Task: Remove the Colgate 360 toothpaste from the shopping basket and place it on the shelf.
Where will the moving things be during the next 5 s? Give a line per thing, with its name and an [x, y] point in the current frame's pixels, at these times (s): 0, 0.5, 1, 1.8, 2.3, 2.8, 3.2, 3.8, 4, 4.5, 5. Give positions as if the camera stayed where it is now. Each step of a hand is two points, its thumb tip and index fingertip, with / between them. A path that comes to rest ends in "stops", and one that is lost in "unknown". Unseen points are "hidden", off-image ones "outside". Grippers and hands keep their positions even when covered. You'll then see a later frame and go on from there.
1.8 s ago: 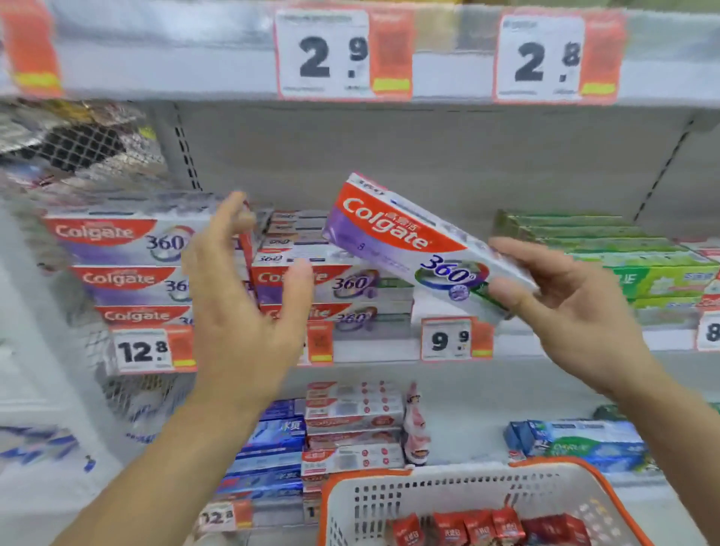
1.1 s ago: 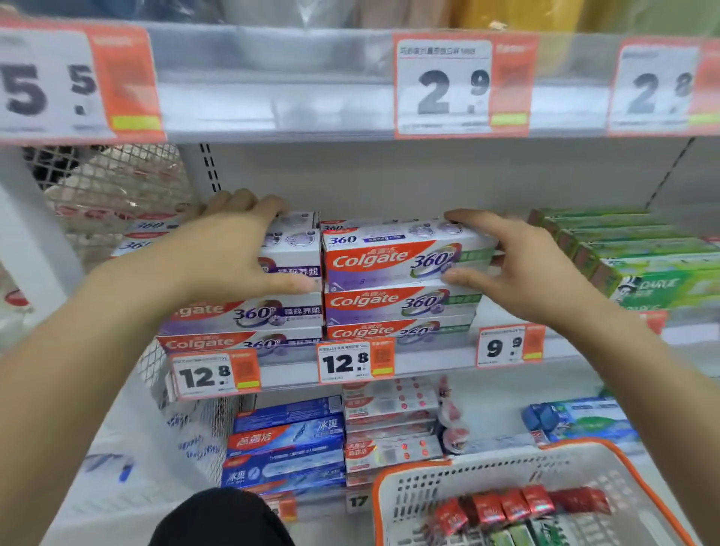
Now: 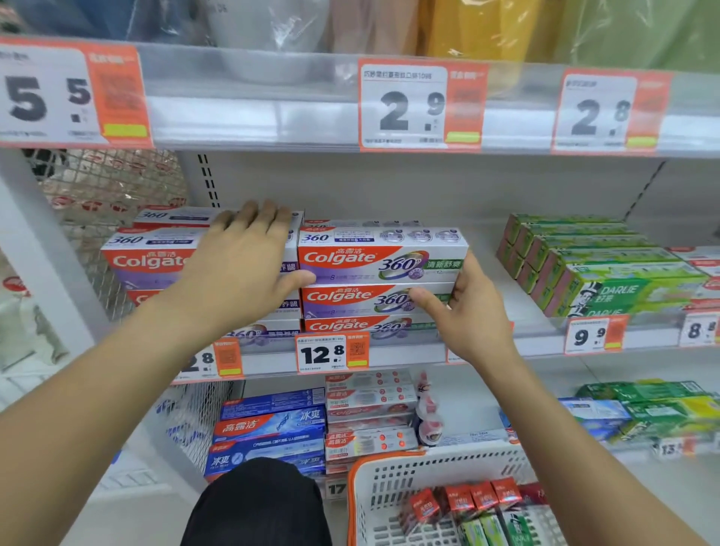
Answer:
Colgate 360 toothpaste box: [382, 254] [376, 253] [379, 254] [353, 255] stops
green Darlie toothpaste box: [519, 529] [519, 529] [519, 529] [519, 529] [519, 529] outside outside [594, 528] [582, 478] [558, 385] [582, 365]
green Darlie toothpaste box: [474, 535] [474, 535] [474, 535] [474, 535] [474, 535] outside outside [492, 543] [491, 493] [490, 383] [522, 373]
left hand: [317, 274]/[282, 211] [311, 279]/[271, 214] [312, 293]/[301, 227] [481, 435]/[472, 428] outside outside outside [525, 526]/[528, 537] [568, 507]/[532, 483] [571, 399]/[543, 373] [599, 375]/[574, 353]
right hand: [410, 291]/[431, 255] [421, 278]/[424, 262] [424, 282]/[433, 258] [492, 404]/[496, 403] outside outside outside outside/[586, 538] [597, 511]/[569, 498] [608, 398]/[560, 377] [605, 407]/[594, 359]

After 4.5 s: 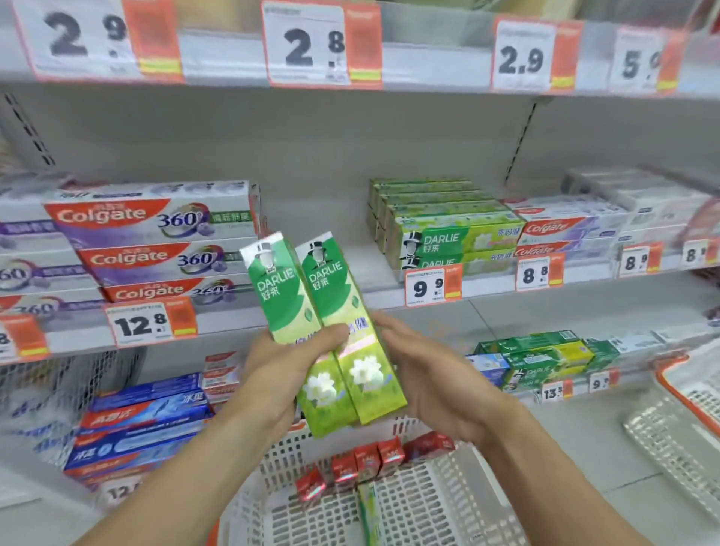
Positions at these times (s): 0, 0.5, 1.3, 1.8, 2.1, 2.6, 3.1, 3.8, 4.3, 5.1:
green Darlie toothpaste box: [350, 328] [384, 295] [369, 322] [453, 177] [441, 196] [455, 173] stops
green Darlie toothpaste box: [297, 334] [351, 258] [313, 294] [344, 297] [349, 287] [351, 271] [408, 268] [456, 213] [462, 201] [449, 194]
left hand: [346, 337]/[338, 317] [385, 313]/[374, 297] [364, 332]/[351, 313] [359, 295]/[365, 301] [362, 300]/[363, 297] [371, 300]/[359, 287] [351, 269]/[337, 268] [404, 227]/[375, 192] [402, 216]/[402, 194] [399, 211]/[409, 198]
right hand: [372, 330]/[343, 318] [391, 344]/[392, 301] [395, 318]/[393, 303] [477, 198]/[474, 168] [466, 195]/[458, 173] [384, 318]/[359, 353] [440, 312]/[459, 277] [500, 229]/[517, 201] [491, 209]/[508, 182] [475, 202]/[486, 170]

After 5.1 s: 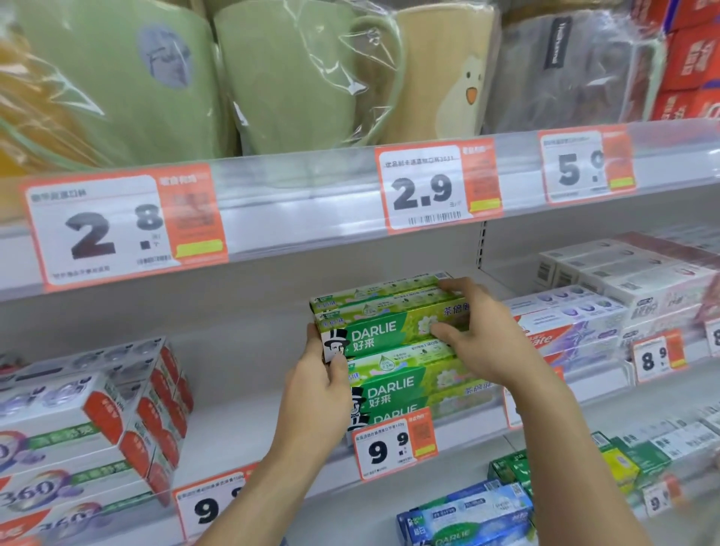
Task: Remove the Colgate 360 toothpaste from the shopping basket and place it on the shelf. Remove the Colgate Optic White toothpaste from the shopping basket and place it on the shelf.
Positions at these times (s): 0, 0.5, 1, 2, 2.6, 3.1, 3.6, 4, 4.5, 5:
green Darlie toothpaste box: hidden hidden hidden outside outside [367, 542] [400, 348] [403, 343] [407, 343] [409, 343]
left hand: [335, 352]/[346, 334] [380, 366]/[347, 323] [334, 444]/[323, 421] outside outside outside/[276, 493] [332, 378]/[299, 337] [360, 383]/[311, 326] [356, 381]/[334, 336] [354, 381]/[334, 336]
right hand: [432, 323]/[438, 282] [423, 333]/[443, 286] [407, 398]/[409, 398] outside outside [472, 481]/[464, 461] [464, 336]/[492, 298] [459, 347]/[473, 299] [464, 340]/[468, 292] [456, 347]/[467, 294]

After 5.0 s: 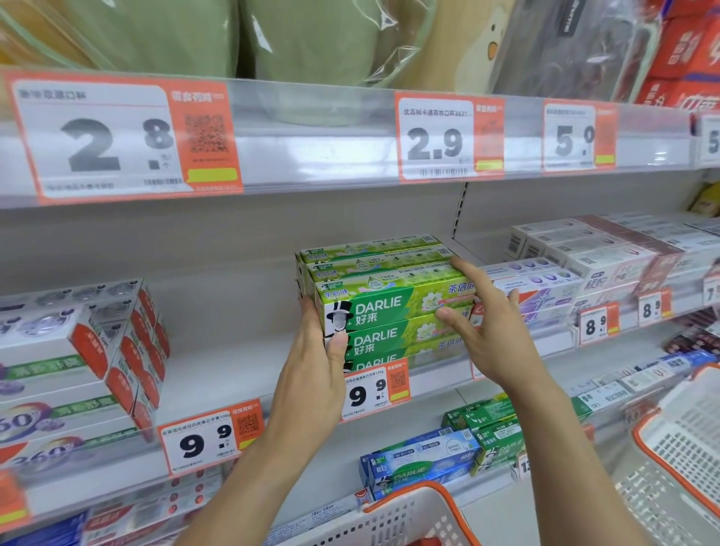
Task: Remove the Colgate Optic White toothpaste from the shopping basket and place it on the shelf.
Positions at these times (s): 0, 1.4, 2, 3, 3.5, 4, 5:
red Colgate Optic White box: hidden outside outside [338, 459] outside outside [224, 346]
left hand: [343, 329]/[325, 287] outside outside [268, 518]/[242, 487] outside/[293, 528] outside [221, 515]/[202, 486]
right hand: [438, 304]/[452, 255] outside outside [393, 502]/[393, 442] [324, 509]/[351, 480] [338, 531]/[335, 439] [236, 332]/[231, 276]

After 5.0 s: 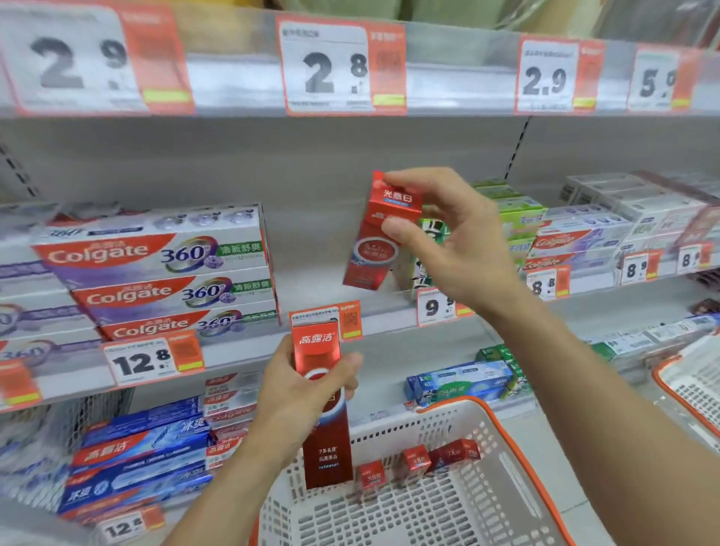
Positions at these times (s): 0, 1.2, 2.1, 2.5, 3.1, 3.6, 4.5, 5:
red Colgate Optic White box: [322, 403] [351, 381] [309, 191] [281, 208] [278, 206] [283, 202] stops
red Colgate Optic White box: [382, 232] [293, 264] stops
left hand: [363, 357]/[338, 346] [352, 324]/[351, 315] [278, 266]/[268, 223] [273, 258]/[267, 217] [275, 267]/[247, 213] [274, 250]/[240, 202] [373, 498]/[363, 454] [385, 476]/[374, 460]
right hand: [388, 224]/[387, 182] [367, 336]/[363, 295] [311, 190]/[315, 153] [288, 201]/[281, 196] [276, 203]/[273, 205] [289, 193]/[297, 182] [431, 491]/[420, 453] [418, 481]/[410, 458]

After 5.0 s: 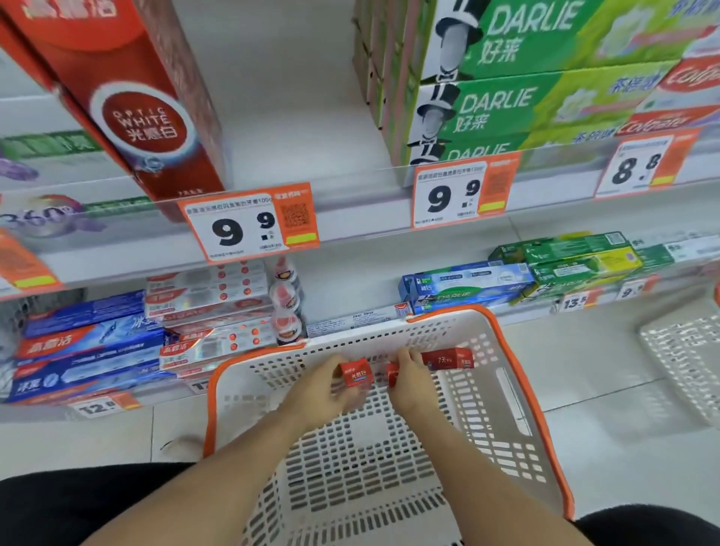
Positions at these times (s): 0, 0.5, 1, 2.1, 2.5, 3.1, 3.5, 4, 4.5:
red Colgate Optic White box: [356, 375] [350, 433] [322, 432] [305, 444] hidden outside [75, 28] [142, 55] [105, 43]
red Colgate Optic White box: [394, 373] [439, 451] [417, 466] [378, 476] hidden outside [236, 38] [270, 49] [247, 46]
left hand: [362, 388]/[352, 369] [370, 371]/[362, 370] [342, 312]/[364, 319] [396, 429]/[366, 301] outside [129, 105]/outside [116, 75]/outside [143, 116]/outside [157, 140]/outside
right hand: [401, 387]/[395, 363] [432, 409]/[435, 379] [429, 304]/[445, 360] [359, 355]/[357, 314] [376, 251]/[429, 88] [175, 7]/outside outside [274, 61]/outside [208, 31]/outside

